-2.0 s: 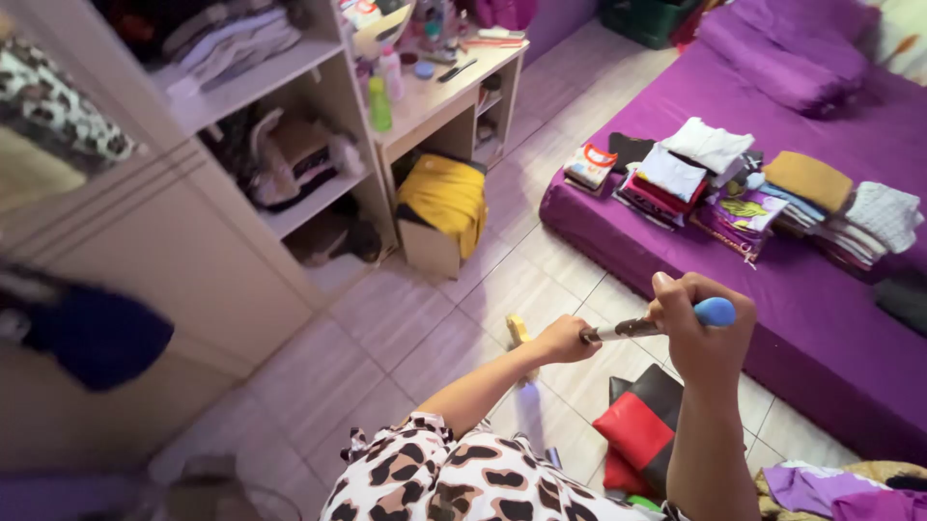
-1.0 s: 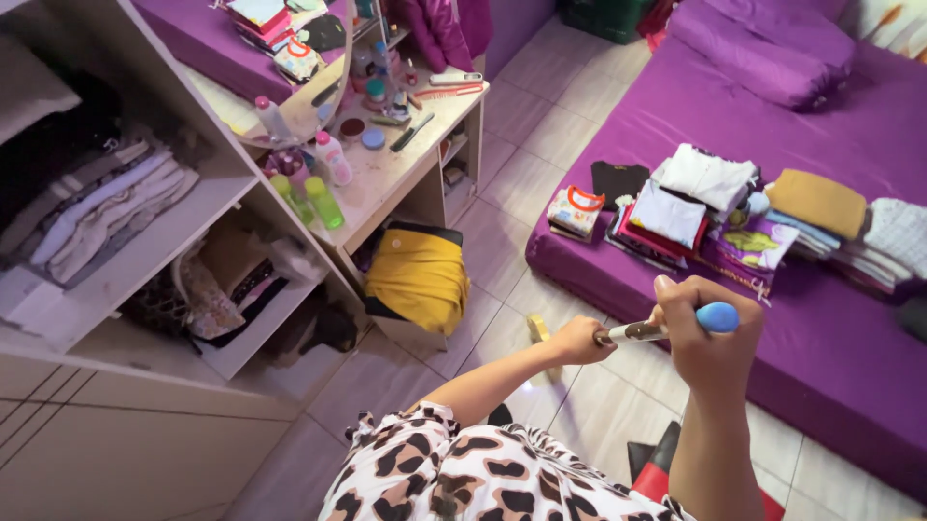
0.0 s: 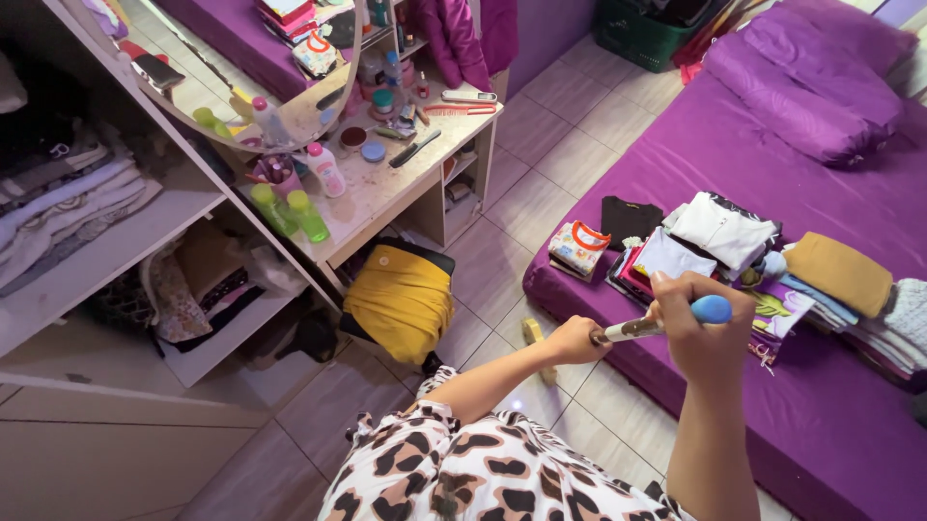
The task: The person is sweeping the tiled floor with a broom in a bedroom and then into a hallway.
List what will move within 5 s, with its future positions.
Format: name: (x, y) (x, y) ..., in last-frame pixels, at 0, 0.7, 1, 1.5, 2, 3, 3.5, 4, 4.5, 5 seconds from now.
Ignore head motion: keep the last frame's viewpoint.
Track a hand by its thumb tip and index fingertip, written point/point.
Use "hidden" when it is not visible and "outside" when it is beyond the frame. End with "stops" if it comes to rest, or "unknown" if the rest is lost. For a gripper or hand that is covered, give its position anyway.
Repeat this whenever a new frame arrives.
broom with yellow head and blue-tipped handle: (603, 336) (595, 332) (586, 332) (553, 321) (472, 284) (509, 308) (473, 268) (535, 423) (547, 438) (521, 518)
left hand: (610, 347)/(602, 346) (600, 344)/(591, 345) (592, 344)/(585, 345) (561, 334)/(550, 336) (476, 295)/(476, 294) (531, 346)/(534, 346) (481, 283)/(485, 283) (542, 464)/(543, 459) (547, 462)/(554, 457) (517, 510)/(522, 510)
right hand: (661, 275)/(665, 313) (658, 269)/(664, 304) (643, 272)/(651, 309) (640, 278)/(642, 306) (562, 281)/(565, 307) (548, 259)/(532, 290) (501, 291)/(486, 307) (615, 470)/(567, 495) outside outside

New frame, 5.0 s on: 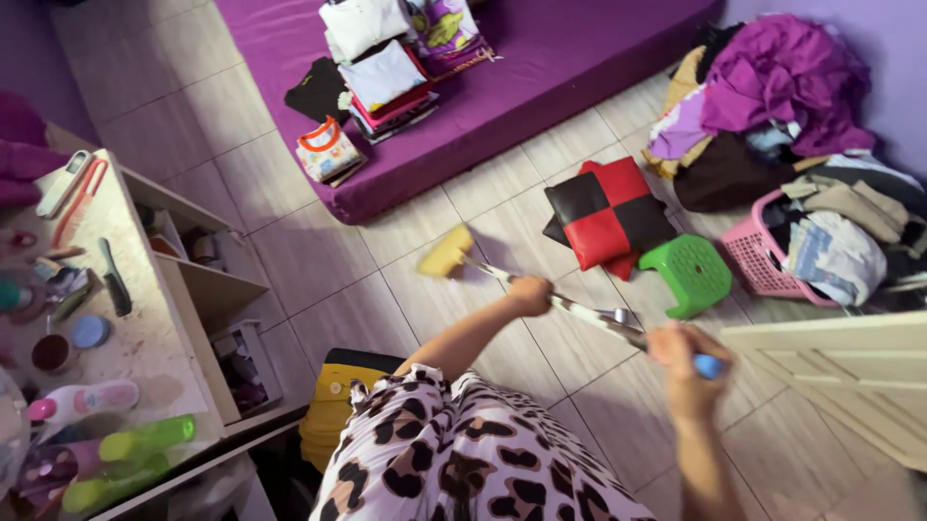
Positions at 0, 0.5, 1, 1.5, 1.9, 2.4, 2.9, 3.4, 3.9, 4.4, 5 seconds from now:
broom with yellow head and blue-tipped handle: (556, 300) (650, 387) (532, 233) (591, 280) (587, 287) (543, 173) (575, 238) (610, 333) (550, 180) (534, 123) (519, 158)
left hand: (545, 302)/(546, 299) (658, 399)/(645, 393) (525, 237)/(527, 235) (590, 307)/(594, 303) (601, 334)/(609, 323) (547, 195)/(550, 189) (570, 261)/(568, 254) (613, 380)/(599, 367) (558, 228)/(565, 220) (539, 159)/(540, 156) (538, 231)/(556, 226)
right hand: (675, 326)/(659, 341) (715, 375)/(723, 408) (633, 256)/(619, 271) (695, 274)/(677, 285) (588, 204)/(590, 220) (620, 168)/(606, 182) (657, 247)/(638, 259) (625, 254)/(630, 286) (618, 108)/(607, 150) (557, 85)/(540, 108) (508, 40)/(507, 55)

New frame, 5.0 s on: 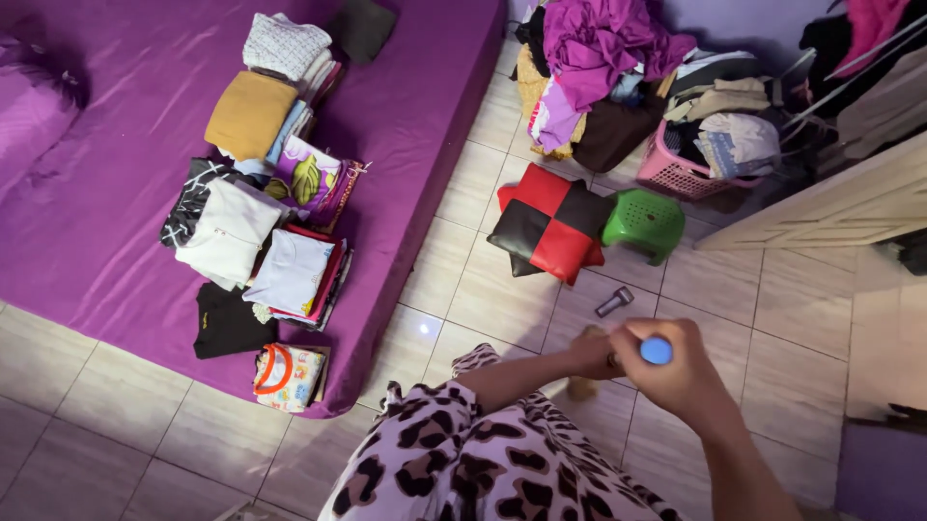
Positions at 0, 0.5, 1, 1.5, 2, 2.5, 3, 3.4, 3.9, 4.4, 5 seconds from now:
broom with yellow head and blue-tipped handle: (614, 359) (568, 314) (538, 209) (536, 112) (506, 66) (483, 61) (488, 71) (489, 134) (525, 270) (486, 273) (457, 217)
left hand: (634, 373)/(638, 352) (583, 320)/(584, 313) (555, 214)/(552, 226) (548, 129)/(535, 136) (518, 98)/(516, 92) (490, 96)/(493, 89) (495, 110)/(495, 105) (503, 169)/(493, 168) (526, 300)/(531, 296) (523, 289)/(504, 297) (468, 222)/(467, 218)
right hand: (615, 333)/(620, 343) (605, 290)/(625, 311) (614, 188)/(619, 197) (590, 93)/(580, 110) (517, 64)/(514, 71) (475, 45)/(472, 53) (511, 45)/(508, 49) (528, 106)/(519, 127) (586, 261)/(579, 270) (474, 267)/(484, 277) (453, 233)/(446, 241)

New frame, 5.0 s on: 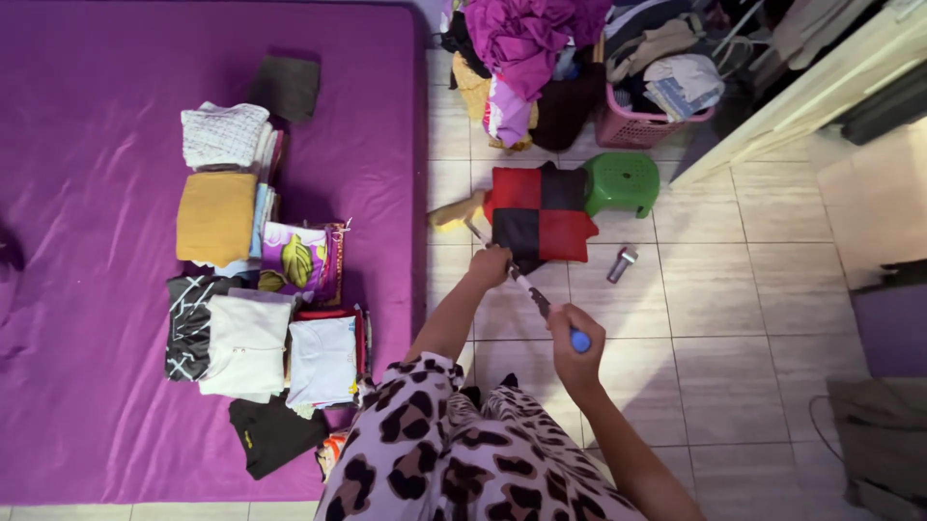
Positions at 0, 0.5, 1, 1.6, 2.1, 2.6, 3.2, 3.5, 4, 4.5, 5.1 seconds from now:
broom with yellow head and blue-tipped handle: (516, 275) (543, 326) (636, 385) (705, 378) (897, 389) outside outside outside outside outside outside
left hand: (508, 266)/(506, 262) (536, 340)/(528, 328) (641, 383)/(617, 373) (663, 375)/(656, 371) (841, 382)/(823, 382) (893, 385)/(877, 378) (904, 351)/(894, 347) (910, 297)/(895, 295) outside (903, 278)/(887, 279) outside
right hand: (555, 310)/(549, 320) (628, 367)/(616, 388) (628, 442)/(646, 452) outside outside outside outside outside outside outside outside

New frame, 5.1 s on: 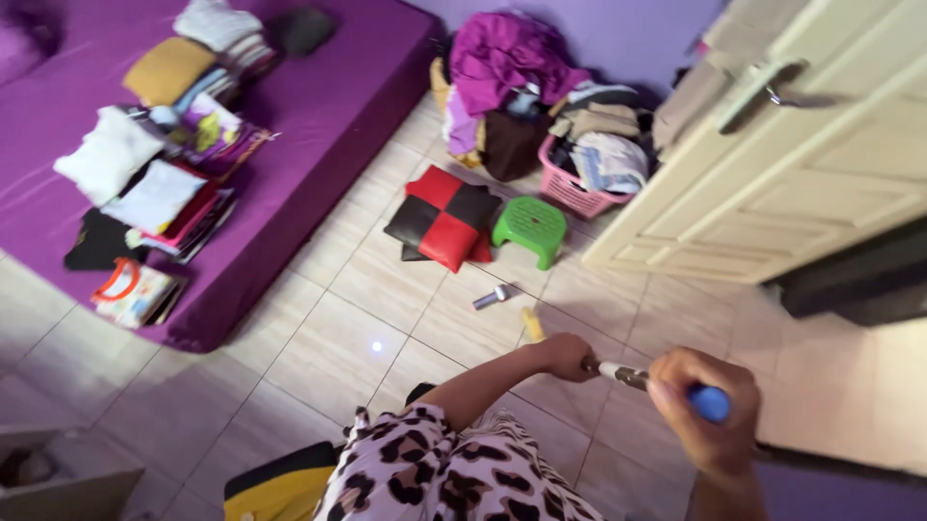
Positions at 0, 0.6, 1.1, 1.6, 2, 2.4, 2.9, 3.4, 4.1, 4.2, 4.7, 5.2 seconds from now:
broom with yellow head and blue-tipped handle: (594, 366) (455, 341) (485, 369) (332, 351) (265, 375) (371, 364) (307, 393) (355, 410) (605, 429) (599, 428) (484, 436) (613, 445)
left hand: (594, 375)/(591, 370) (462, 343)/(455, 340) (533, 379)/(525, 366) (381, 347)/(379, 340) (292, 368)/(291, 361) (418, 356)/(416, 350) (365, 374)/(364, 366) (370, 396)/(369, 393) (599, 413)/(602, 402) (593, 411)/(594, 401) (477, 430)/(468, 425) (611, 442)/(602, 431)
right hand: (655, 368)/(675, 394) (562, 331)/(573, 361) (450, 365)/(461, 361) (339, 300)/(359, 339) (321, 354)/(333, 372) (360, 347)/(366, 374) (304, 386)/(337, 428) (437, 398)/(451, 425) (648, 483)/(658, 495) (714, 477)/(713, 493) (614, 450)/(632, 474) (810, 486)/(818, 481)

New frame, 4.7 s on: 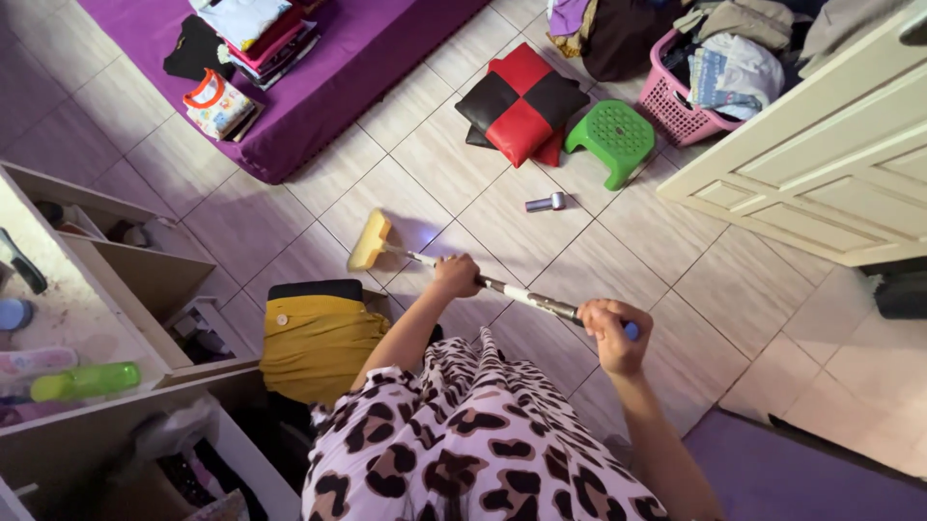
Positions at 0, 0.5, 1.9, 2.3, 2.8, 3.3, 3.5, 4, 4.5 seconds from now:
broom with yellow head and blue-tipped handle: (482, 281) (603, 322) (772, 470) (889, 502) outside (918, 491) (919, 474) outside (747, 320)
left hand: (483, 286)/(476, 281) (607, 331)/(602, 322) (732, 464)/(724, 455) (823, 485)/(814, 473) outside/(843, 505) (843, 456)/(849, 457) (874, 452)/(867, 440) (925, 448)/(907, 427) (708, 325)/(697, 313)
right hand: (599, 310)/(607, 334) (789, 386)/(800, 380) outside outside outside outside outside outside outside

